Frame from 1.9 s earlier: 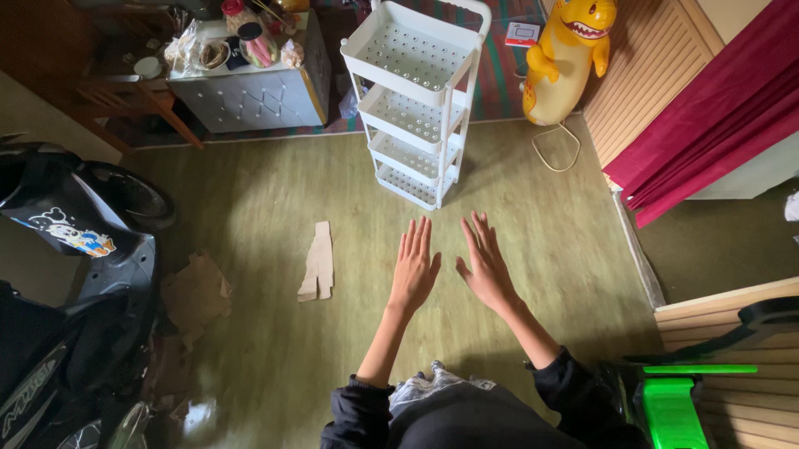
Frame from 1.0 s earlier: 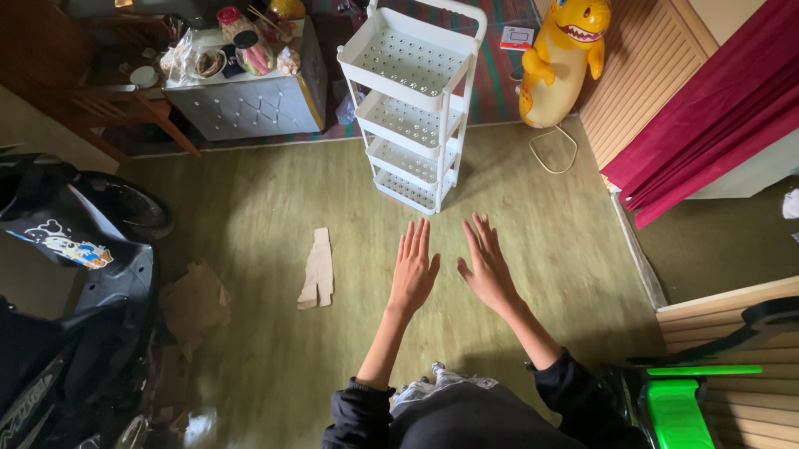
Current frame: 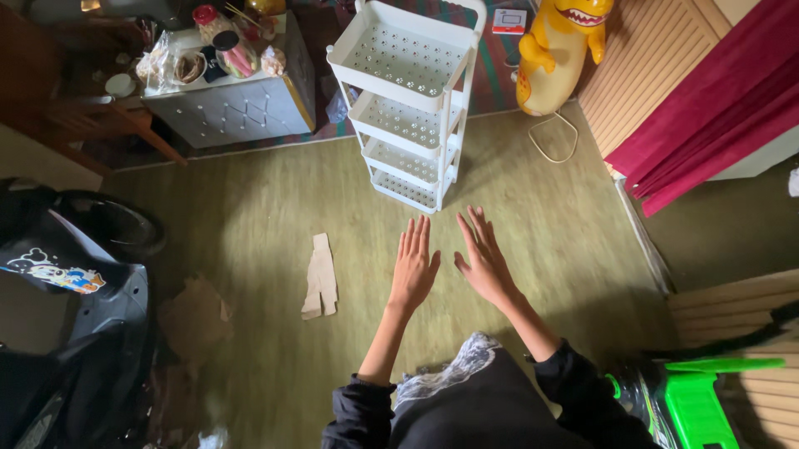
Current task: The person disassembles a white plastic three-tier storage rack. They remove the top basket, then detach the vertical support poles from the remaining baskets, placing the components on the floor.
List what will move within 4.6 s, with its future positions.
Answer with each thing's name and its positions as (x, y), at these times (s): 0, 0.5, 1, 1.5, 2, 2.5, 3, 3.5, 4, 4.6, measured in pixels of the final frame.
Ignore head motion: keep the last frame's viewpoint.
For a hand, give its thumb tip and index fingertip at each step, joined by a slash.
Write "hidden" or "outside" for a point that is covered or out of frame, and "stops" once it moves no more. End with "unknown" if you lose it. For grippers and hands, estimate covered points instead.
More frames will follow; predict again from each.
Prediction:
white tiered storage rack: (408, 123) (408, 123) (408, 123) (408, 123) (408, 123) (407, 61) (404, 55) stops
left hand: (438, 253)/(424, 218) (435, 205)/(420, 173) (437, 137)/(420, 107) (429, 125)/(413, 100) (433, 133)/(417, 104) (443, 120)/(410, 98) (441, 102)/(405, 92) (441, 103)/(409, 99) (437, 99)/(424, 98) (431, 106)/(427, 110)
right hand: (455, 255)/(460, 214) (450, 205)/(453, 164) (453, 140)/(453, 98) (445, 120)/(441, 80) (449, 122)/(435, 105) (440, 108)/(436, 107) (427, 110)/(431, 106) (423, 112)/(428, 106) (422, 111)/(427, 104) (414, 110)/(421, 109)

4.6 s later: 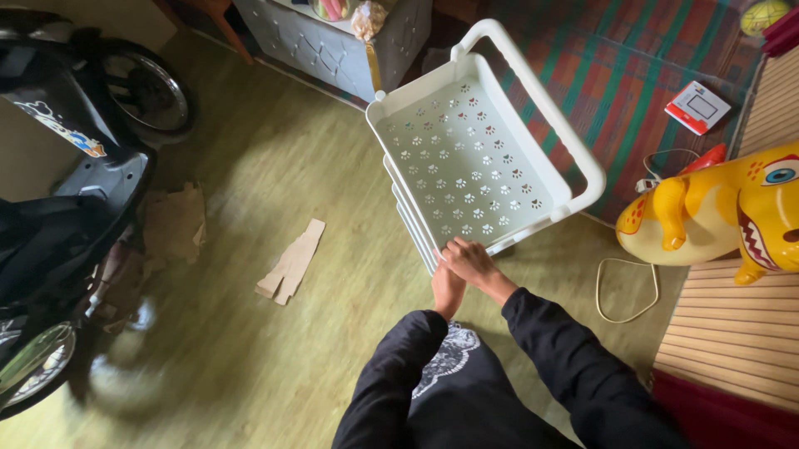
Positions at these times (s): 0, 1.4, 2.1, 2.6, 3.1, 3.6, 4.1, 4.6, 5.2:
white basket with handle: (469, 158) (469, 158) (469, 158) (450, 172) (449, 175) (449, 174) (451, 171) (463, 160) (480, 170)
left hand: (463, 260)/(457, 259) (434, 262)/(423, 239) (519, 236)/(515, 213) (497, 246)/(507, 229) (499, 239)/(503, 235) (510, 237)/(501, 235) (505, 231)/(501, 231) (512, 229)/(503, 226) (425, 206)/(433, 187)
right hand: (439, 255)/(449, 257) (445, 250)/(456, 251) (541, 242)/(563, 230) (570, 209)/(566, 199) (567, 193)/(571, 186) (549, 166)/(552, 173) (552, 159)/(552, 164) (562, 144)/(566, 149) (571, 118)/(593, 115)

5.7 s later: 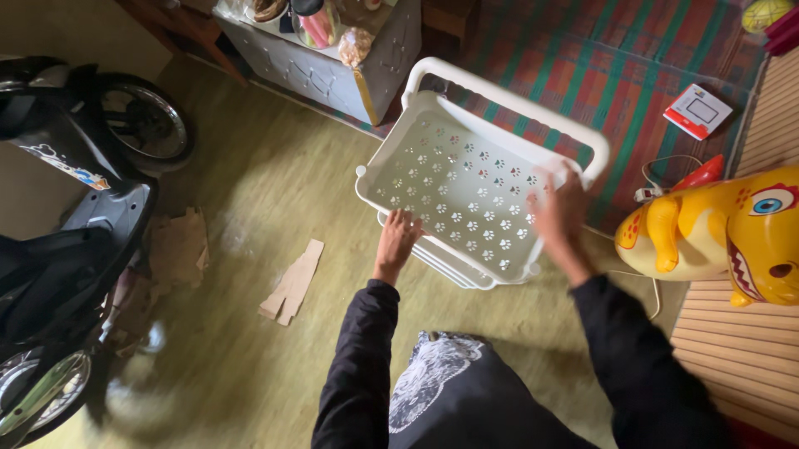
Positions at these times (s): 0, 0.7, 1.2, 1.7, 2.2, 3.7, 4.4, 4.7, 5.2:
white tiered storage rack: (463, 200) (501, 206) (520, 196) (524, 190) (498, 174) (477, 195) (464, 210) (460, 212) (470, 233)
white basket with handle: (467, 187) (505, 191) (533, 176) (537, 172) (510, 148) (502, 152) (499, 147) (500, 149) (512, 158)
left hand: (425, 233)/(418, 224) (497, 265)/(496, 262) (507, 287)/(510, 276) (495, 277)/(502, 268) (486, 248)/(489, 238) (461, 271)/(457, 245) (460, 267)/(459, 249) (460, 268)/(458, 246) (446, 256)/(444, 236)
right hand: (531, 196)/(541, 171) (547, 256)/(535, 249) (602, 204)/(601, 200) (605, 201)/(607, 198) (575, 159)/(578, 151) (450, 249)/(455, 256) (459, 241)/(461, 247) (461, 239)/(465, 241) (421, 235)/(433, 219)

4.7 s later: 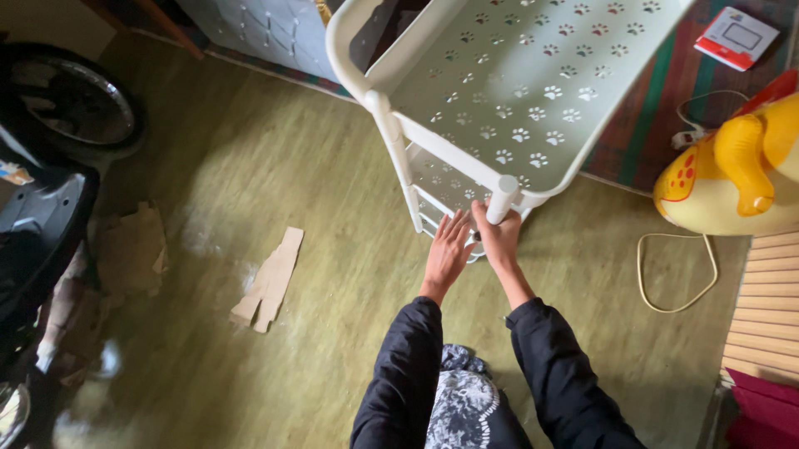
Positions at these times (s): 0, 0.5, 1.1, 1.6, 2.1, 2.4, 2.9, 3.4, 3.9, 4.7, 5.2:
white tiered storage rack: (474, 168) (491, 196) (488, 195) (500, 195) (490, 205) (489, 217) stops
white basket with handle: (531, 72) (550, 82) (565, 76) (578, 75) (560, 87) (561, 92) (561, 104) (571, 102) (549, 93) (272, 210) (270, 274)
left hand: (474, 246)/(471, 218) (455, 232)/(453, 205) (456, 237)/(457, 221) (447, 241)/(448, 209) (405, 185)/(394, 158) (442, 142)/(402, 125) (447, 147)/(412, 119) (455, 150)/(413, 114) (430, 157)/(398, 141) (230, 313)/(171, 315) (268, 353)/(233, 361)
right hand: (477, 205)/(482, 208) (425, 201)/(440, 179) (394, 155)/(408, 168) (406, 161)/(420, 172) (419, 181)/(424, 166) (505, 268)/(497, 257) (614, 191)/(594, 176) (624, 196)/(628, 162) (635, 183)/(644, 145) (396, 248)/(389, 232) (351, 298)/(344, 271)

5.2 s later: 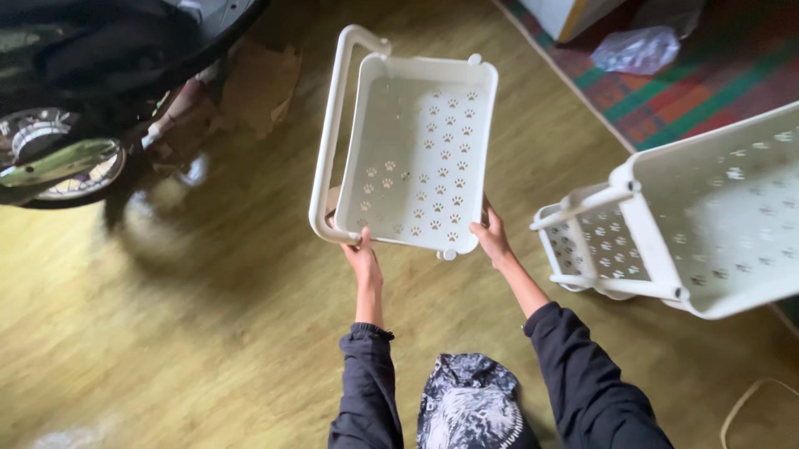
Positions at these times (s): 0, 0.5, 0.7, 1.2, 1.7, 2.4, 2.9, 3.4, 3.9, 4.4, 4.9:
white tiered storage rack: (693, 224) (693, 224) (693, 224) (693, 224) (693, 224) (693, 224) (695, 170) (668, 166) (643, 164) (634, 166) (628, 178)
white basket with handle: (418, 153) (403, 168) (396, 167) (383, 175) stops
white support pole: outside outside outside outside outside outside outside outside outside outside (685, 161)
left hand: (368, 228)/(332, 217) (407, 230)/(357, 228) (413, 234)/(376, 218) (404, 228)/(377, 216) (450, 226)/(427, 205) (588, 256)/(577, 227) (598, 249)/(609, 247) (585, 212)/(598, 204) (680, 244)/(688, 230) (674, 240)/(693, 234) (610, 210)/(620, 196)
right hand: (470, 224)/(474, 194) (441, 213)/(447, 188) (430, 209)/(436, 187) (416, 206)/(426, 194) (515, 232)/(525, 231) (725, 253)/(736, 250) (686, 228)/(672, 225) (622, 221)/(622, 220) (752, 220)/outside outside (661, 196)/(663, 192)

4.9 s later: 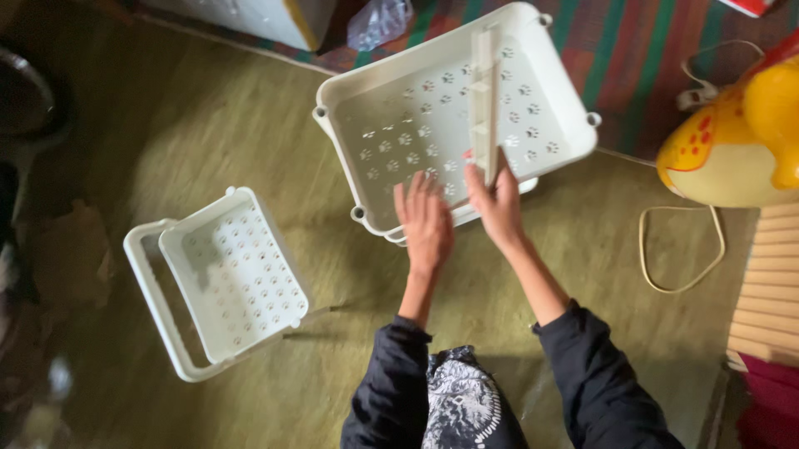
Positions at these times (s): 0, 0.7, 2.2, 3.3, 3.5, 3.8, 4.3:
white tiered storage rack: (449, 131) (449, 131) (449, 131) (469, 147) (469, 146) (477, 137) (476, 137)
white support pole: (483, 106) (279, 285) (272, 314) stops
left hand: (441, 203)/(439, 186) (246, 351)/(235, 345) (371, 277)/(351, 262) (415, 234)/(393, 218) stops
right hand: (468, 167)/(469, 160) (313, 307)/(314, 292) (397, 261)/(399, 251) (381, 216)/(395, 229) stops

